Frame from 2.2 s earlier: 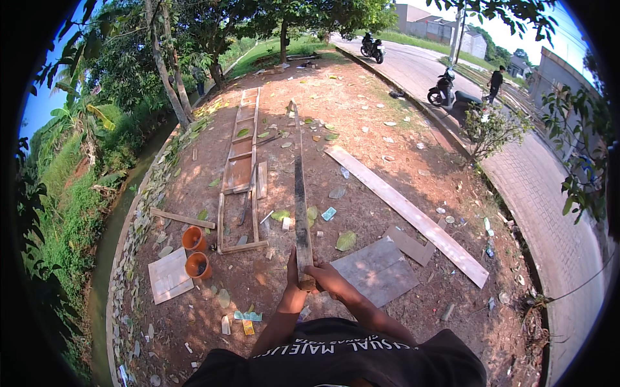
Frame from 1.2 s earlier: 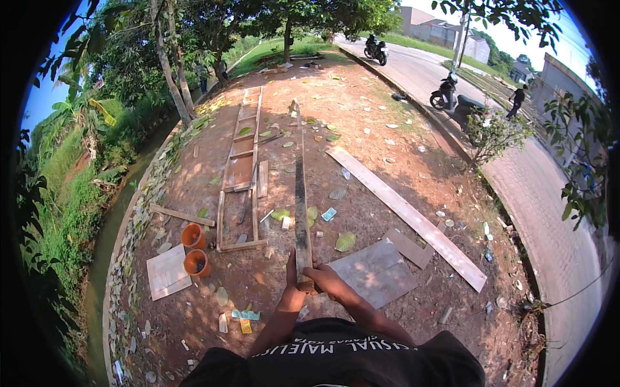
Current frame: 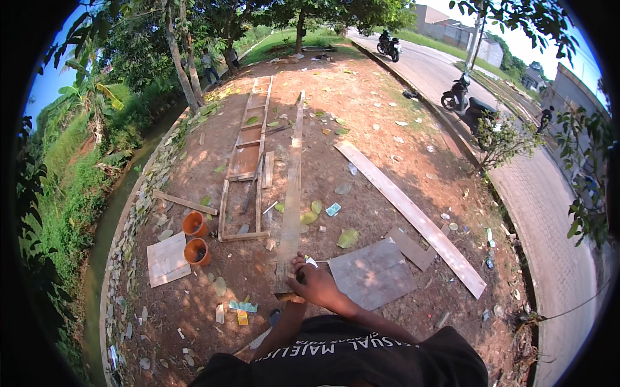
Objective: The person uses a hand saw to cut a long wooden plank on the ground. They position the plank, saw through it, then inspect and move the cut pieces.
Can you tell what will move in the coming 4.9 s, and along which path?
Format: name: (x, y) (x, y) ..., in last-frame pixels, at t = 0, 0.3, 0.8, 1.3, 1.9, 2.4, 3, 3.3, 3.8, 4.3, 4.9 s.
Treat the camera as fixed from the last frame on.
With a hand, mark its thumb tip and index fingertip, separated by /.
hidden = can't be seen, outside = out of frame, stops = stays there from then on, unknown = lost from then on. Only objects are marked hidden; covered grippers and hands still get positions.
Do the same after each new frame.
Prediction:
long wooden beam with dark stain: (293, 193) (294, 190) (309, 189) (300, 181) (302, 184) (304, 185) (304, 184) (299, 185) (297, 186) (298, 188) (308, 192)
left hand: (295, 261)/(307, 256) (280, 257)/(291, 248) (288, 249)/(296, 256) (264, 223)/(279, 225) (272, 230)/(285, 223) (275, 232)/(289, 228) (276, 235)/(288, 229) (272, 234)/(285, 227) (272, 235)/(285, 229) (271, 234)/(289, 234) (292, 244)/(302, 249)
right hand: (289, 280)/(299, 270) (312, 270)/(317, 266) (336, 280)/(337, 282) (360, 284)/(359, 288) (366, 283)/(364, 289) (366, 285)/(365, 291) (366, 286)/(364, 293) (364, 286)/(363, 292) stops

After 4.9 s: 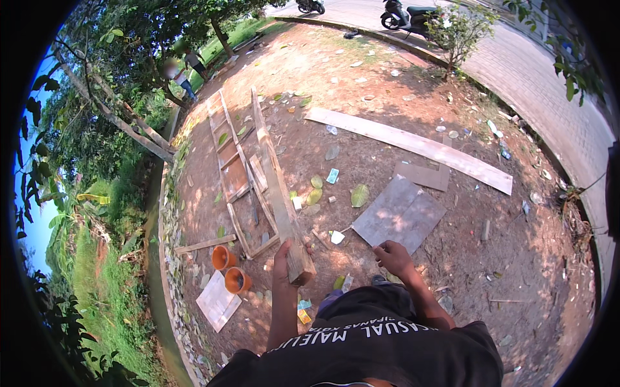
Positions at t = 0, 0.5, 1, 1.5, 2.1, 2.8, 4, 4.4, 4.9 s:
long wooden beam with dark stain: (274, 186) (285, 184) (274, 193) (275, 187) (263, 183) (267, 169) (263, 144) (255, 132) (242, 125)
left hand: (286, 240)/(299, 239) (319, 253)/(324, 256) (305, 282)/(292, 281) (308, 289)/(294, 289) (304, 310)/(292, 314) (290, 309)/(280, 316) (264, 223)/(260, 229) (253, 189)/(249, 194) (242, 167)/(239, 171)
right hand: (374, 247)/(378, 253) (374, 253)/(378, 258) (371, 245)/(375, 249) (370, 234)/(376, 239) (299, 215)/(307, 221) (277, 161)/(278, 176) (276, 166)/(279, 177) (261, 145)/(262, 155) (245, 134)/(248, 144)

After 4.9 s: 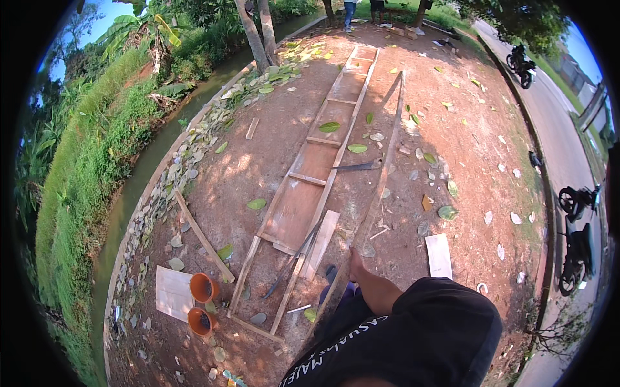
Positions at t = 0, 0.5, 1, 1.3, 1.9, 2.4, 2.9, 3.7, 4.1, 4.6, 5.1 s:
long wooden beam with dark stain: (364, 230) (380, 197) (387, 165) (373, 208) (354, 234) (342, 242) (340, 236) (351, 227) (349, 233) (343, 240) (340, 251)
hand saw: (360, 166) (360, 166) (360, 166) (360, 166) (360, 166) (360, 166) (360, 166) (352, 162) (378, 178) (375, 210) (375, 210)
left hand: (293, 334)/(285, 331) (305, 304)/(298, 303) (310, 370)/(304, 370) (312, 382)/(303, 374) (323, 352)/(314, 346) (314, 335)/(307, 328) (303, 339)/(299, 333) (289, 348)/(281, 344) (296, 347)/(292, 345) (304, 336)/(302, 333) (308, 337)/(305, 331)
right hand: (351, 245)/(342, 254) (367, 214)/(360, 224) (378, 181)/(368, 190) (382, 173)/(371, 184) (392, 245)/(404, 245) (476, 317)/(480, 314) (463, 292)/(471, 290) (363, 168)/(361, 163) (378, 185)/(375, 181) (353, 218)/(351, 215) (339, 225)/(321, 227)

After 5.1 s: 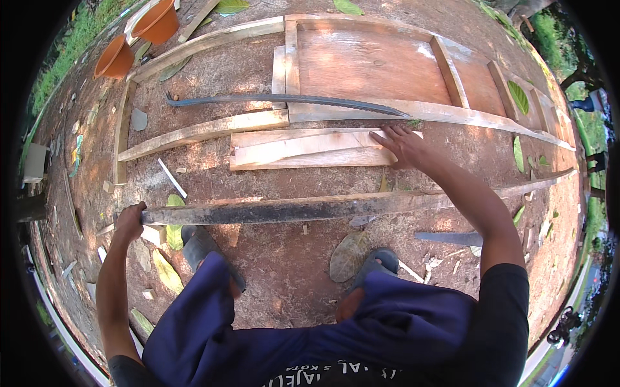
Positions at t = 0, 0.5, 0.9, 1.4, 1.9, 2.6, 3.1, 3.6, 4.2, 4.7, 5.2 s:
long wooden beam with dark stain: (339, 206) (290, 217) (282, 205) (305, 179) (262, 185) (322, 177) (353, 174) (353, 179) (354, 211) (353, 222) (336, 211)
stack of short plywood strips: (312, 149) (318, 152) (351, 136) (462, 285) (447, 301) (410, 333) stops
left hand: (134, 223)/(141, 211) (141, 227)/(145, 215) (143, 217)/(149, 206) (149, 198)/(153, 189) (155, 201)/(159, 185) (163, 172)/(168, 170) (133, 223)/(135, 197) (158, 197)/(149, 183) (143, 225)/(141, 217) (141, 245)/(131, 233) (132, 236)/(122, 220)
right hand: (392, 170)/(370, 131) (410, 178)/(387, 140) (444, 211)/(445, 168) (417, 323)/(435, 324) (402, 259)/(413, 246) (194, 185)/(201, 159) (283, 163)/(321, 169) (321, 174)/(349, 196) (360, 216)/(346, 196) (312, 224)/(300, 216) (308, 211)/(294, 202)

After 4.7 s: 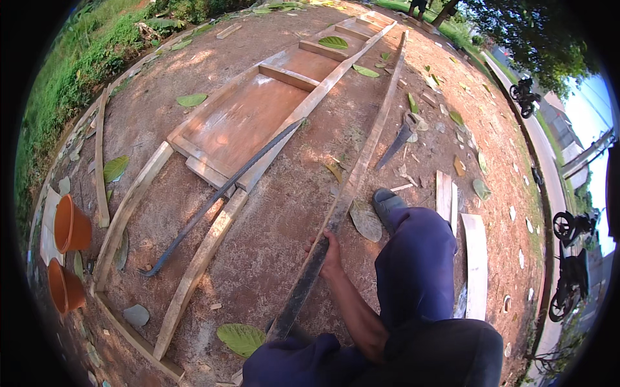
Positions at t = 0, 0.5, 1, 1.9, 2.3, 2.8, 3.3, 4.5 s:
long wooden beam with dark stain: (344, 198) (331, 202) (294, 195) (289, 201) (291, 201) (236, 276) (230, 274) (220, 297)
left hand: outside outside (213, 361)/(196, 362) (219, 349)/(196, 349) (222, 347)/(199, 346) (213, 340)/(192, 340) (209, 339)/(186, 339) (176, 358)/(163, 363)
right hand: (327, 231)/(315, 240) (316, 227)/(303, 236) (264, 212)/(280, 187) (263, 268)/(251, 241) (277, 252)/(269, 225) (278, 236)/(267, 215) (271, 237)/(261, 215) (259, 255)/(246, 236)

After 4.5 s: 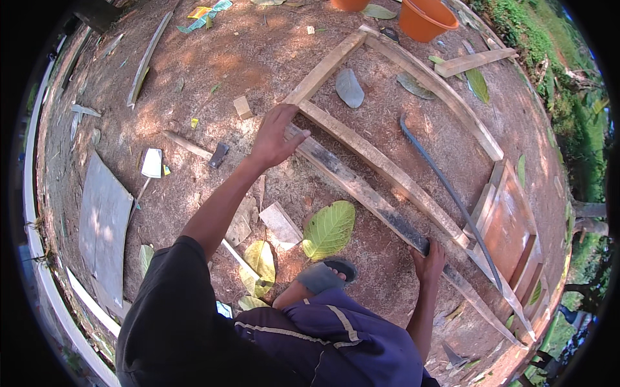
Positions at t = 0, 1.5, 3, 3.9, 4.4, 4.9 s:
long wooden beam with dark stain: (397, 223) (440, 264) (441, 266) (420, 252) (436, 264) (437, 261)
left hand: (306, 133)/(294, 107) (280, 88)/(263, 93) (288, 93)/(264, 88) (285, 93)/(261, 92) (284, 93)/(260, 91) (279, 90)/(256, 87)
right hand: (411, 250)/(429, 239) (391, 233)/(413, 223) (388, 235)/(409, 225) unknown

